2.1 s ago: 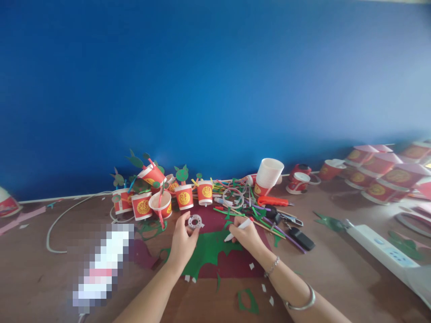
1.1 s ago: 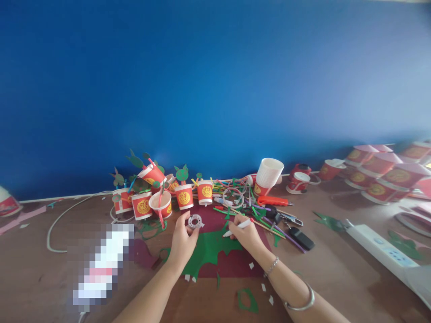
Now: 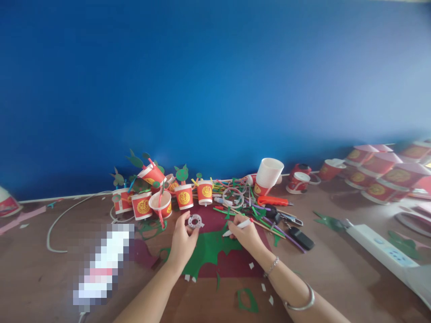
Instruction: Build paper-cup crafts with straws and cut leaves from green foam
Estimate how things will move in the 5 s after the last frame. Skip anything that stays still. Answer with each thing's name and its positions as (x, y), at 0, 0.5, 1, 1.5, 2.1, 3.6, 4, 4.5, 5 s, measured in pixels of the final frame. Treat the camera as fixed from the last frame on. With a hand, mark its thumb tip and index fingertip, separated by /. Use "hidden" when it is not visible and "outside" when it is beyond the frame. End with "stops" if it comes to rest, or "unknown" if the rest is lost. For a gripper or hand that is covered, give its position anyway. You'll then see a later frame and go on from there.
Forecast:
white pen with red end: (237, 228) (240, 225) (237, 225) (238, 222) (231, 223) stops
left hand: (196, 226)/(190, 213) (194, 226)/(191, 213) (226, 274)/(238, 265) (230, 265)/(228, 243) (229, 267)/(226, 246) stops
right hand: (229, 224)/(235, 230) (229, 218)/(234, 226) (226, 218)/(225, 223) (225, 216)/(226, 223) (220, 218)/(227, 226) (216, 221)/(224, 226) (215, 222)/(224, 228) (219, 222)/(225, 227) (218, 220)/(225, 227)

